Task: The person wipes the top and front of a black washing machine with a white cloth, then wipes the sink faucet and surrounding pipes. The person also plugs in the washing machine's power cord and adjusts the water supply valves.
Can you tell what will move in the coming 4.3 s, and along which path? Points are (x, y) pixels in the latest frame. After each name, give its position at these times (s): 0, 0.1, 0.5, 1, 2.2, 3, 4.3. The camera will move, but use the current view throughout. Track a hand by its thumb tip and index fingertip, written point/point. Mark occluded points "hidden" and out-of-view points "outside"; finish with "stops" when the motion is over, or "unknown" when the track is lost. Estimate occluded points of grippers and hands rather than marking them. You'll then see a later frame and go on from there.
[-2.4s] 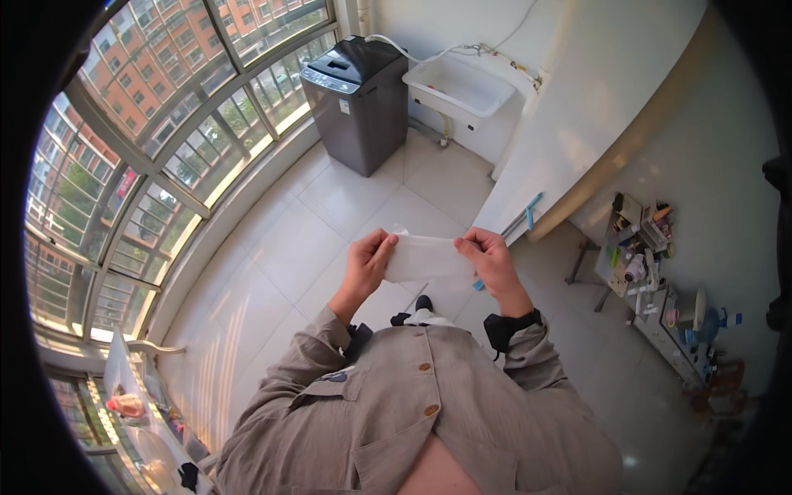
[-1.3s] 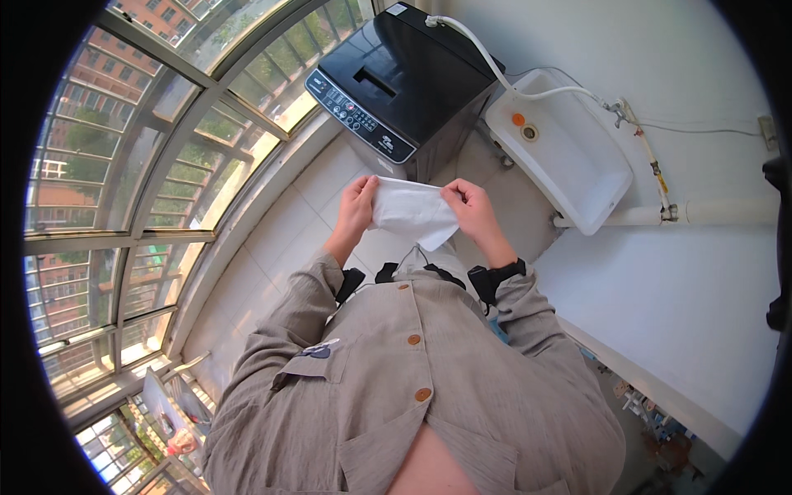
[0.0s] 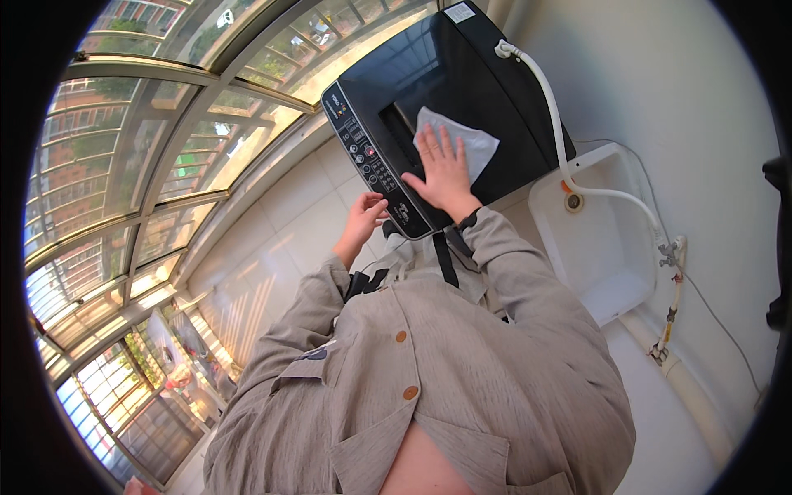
white cloth: (458, 145) (443, 166) (507, 103) (506, 135) (518, 168) (423, 62) (413, 102)
left hand: (384, 200)/(382, 196) (379, 195)/(379, 194) (369, 198)/(370, 198) (363, 163)/(353, 155) (369, 136)/(348, 89) (357, 140)/(351, 91) (346, 135)/(348, 85)
right hand: (408, 178)/(424, 136) (398, 196)/(409, 152) (452, 110)/(485, 80) (469, 149)/(496, 121) (488, 142)/(531, 151) (388, 77)/(413, 52) (372, 115)/(412, 93)

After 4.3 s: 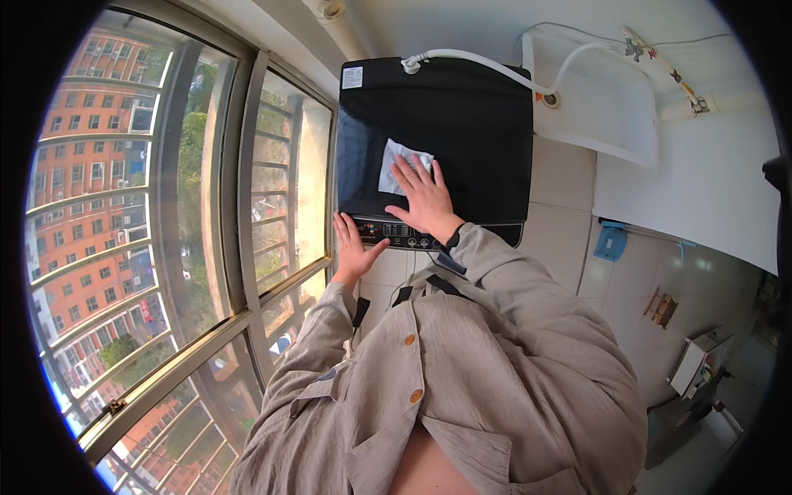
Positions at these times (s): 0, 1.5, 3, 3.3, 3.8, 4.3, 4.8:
white cloth: (405, 168) (454, 206) (430, 170) (467, 181) (403, 203) (406, 204) (441, 208)
left hand: (387, 242)/(342, 212) (383, 238)/(344, 210) (392, 188)/(352, 182) (392, 189)/(350, 183) (391, 196)/(347, 190) (389, 199)/(345, 193) (392, 203)/(348, 196)
right hand: (391, 209)/(397, 164) (462, 220)/(446, 198) (451, 211)/(427, 186) (468, 207)/(454, 184) (408, 214)/(401, 198) (419, 208)/(404, 198) (460, 213)/(444, 207)

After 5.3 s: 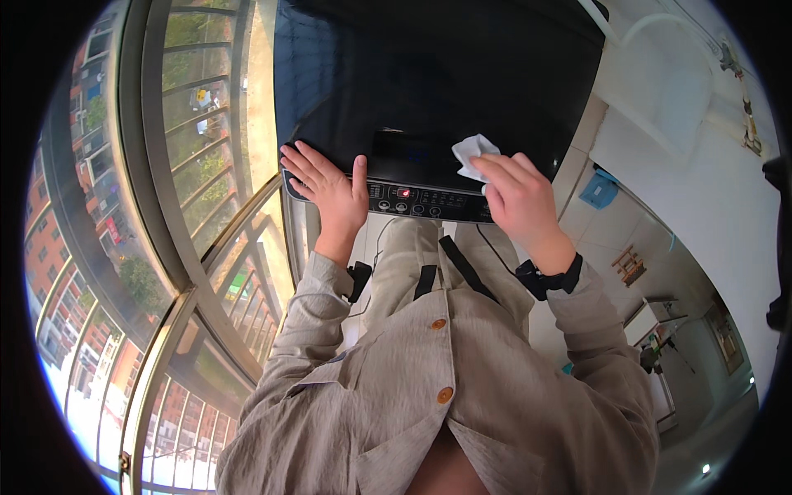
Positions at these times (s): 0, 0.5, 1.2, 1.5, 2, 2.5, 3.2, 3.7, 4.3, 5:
white cloth: (476, 157) (409, 163) (393, 163) (440, 169) (458, 161) (589, 128) outside outside (548, 3) outside
left hand: (363, 157)/(297, 142) (355, 166)/(288, 151) (357, 167)/(289, 152) (361, 166)/(293, 151) (365, 158)/(300, 143) (366, 150)/(299, 135) (357, 154)/(283, 143) (353, 157)/(279, 148) unknown
right hand: (496, 180)/(477, 158) (425, 183)/(413, 163) (412, 175)/(398, 165) (463, 190)/(444, 171) (471, 175)/(459, 164) (577, 158)/(577, 128) (453, 20)/outside (490, 27)/outside (476, 6)/outside (334, 57)/outside

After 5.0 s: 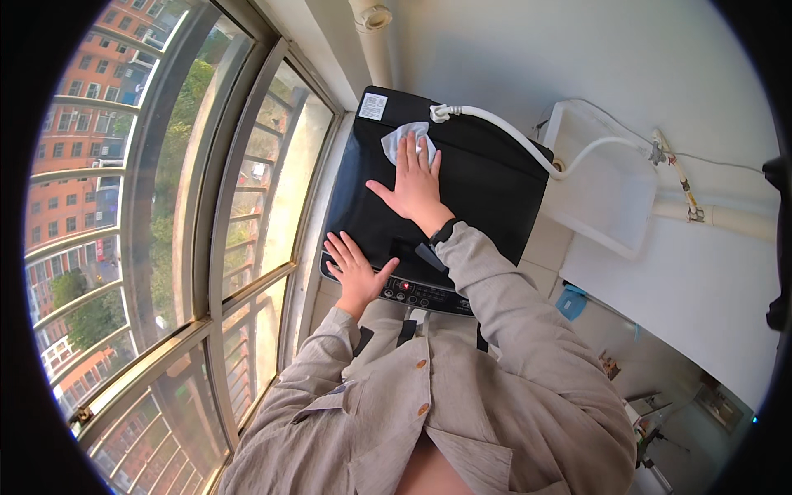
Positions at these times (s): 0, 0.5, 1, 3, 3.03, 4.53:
white cloth: (408, 145) (426, 141) (414, 117) (469, 220) (489, 215) (514, 202)
left hand: (396, 262)/(342, 233) (379, 287)/(349, 237) (375, 294)/(351, 241) (387, 269)/(366, 217) (391, 270)/(366, 217) (436, 286)/(411, 220)
right hand: (375, 180)/(410, 136) (384, 158)/(430, 129) (364, 140)/(411, 111) (435, 256)/(460, 218) (453, 250)/(481, 215) (505, 216)/(503, 191)

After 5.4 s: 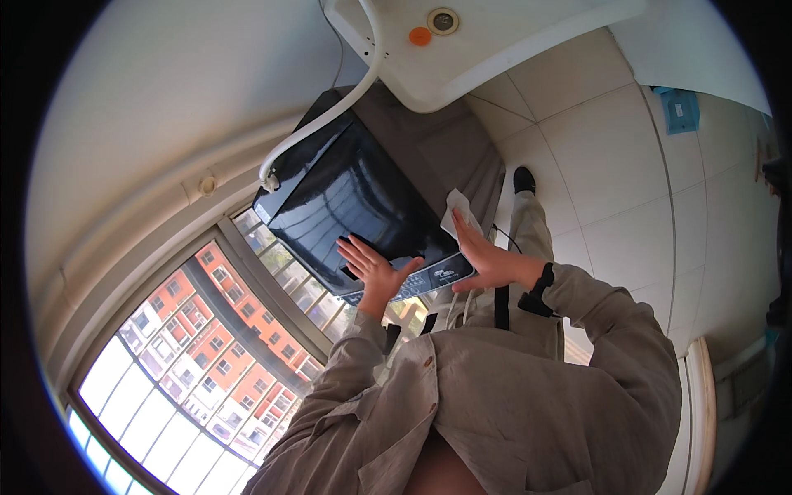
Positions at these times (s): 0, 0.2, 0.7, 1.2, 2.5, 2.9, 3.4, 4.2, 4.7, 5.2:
white cloth: (459, 215) (423, 153) (476, 242) (471, 248) (413, 269) (439, 267) (437, 263) (363, 281) (375, 277) (388, 280)
right hand: (453, 290)/(454, 212) (409, 211)/(417, 152) (457, 290)/(468, 236) (435, 278)/(456, 251) (414, 295)/(408, 267) (432, 294)/(437, 267) (435, 292)/(436, 266) (380, 307)/(358, 285) (395, 299)/(367, 278) (414, 302)/(381, 287)

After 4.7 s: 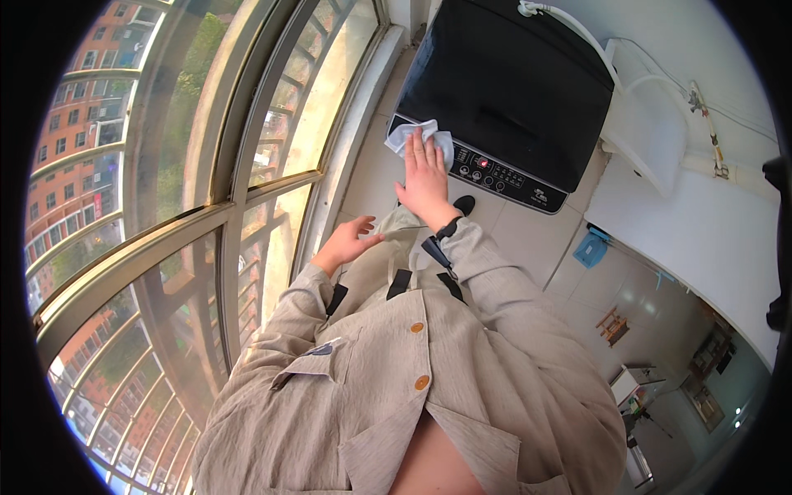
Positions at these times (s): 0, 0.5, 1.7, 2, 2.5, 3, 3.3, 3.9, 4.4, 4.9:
white cloth: (420, 142) (422, 157) (587, 248) (657, 300) (679, 275) (682, 147) (618, 43) (534, 12) (539, 21) (531, 13)
left hand: (383, 237)/(371, 219) (384, 238)/(373, 220) (568, 223)/(573, 222) (651, 282)/(660, 275) (666, 262)/(670, 261) (649, 163)/(645, 148) (578, 128)/(552, 99) (575, 122)/(523, 91) stops
right hand: (398, 182)/(418, 134) (413, 201)/(410, 157) (620, 254)/(597, 238) (665, 310)/(669, 287) (687, 280)/(683, 278) (684, 151)/(688, 152) (616, 45)/(620, 43) (543, 22)/(539, 18) (533, 20)/(533, 19) (528, 18)/(533, 11)

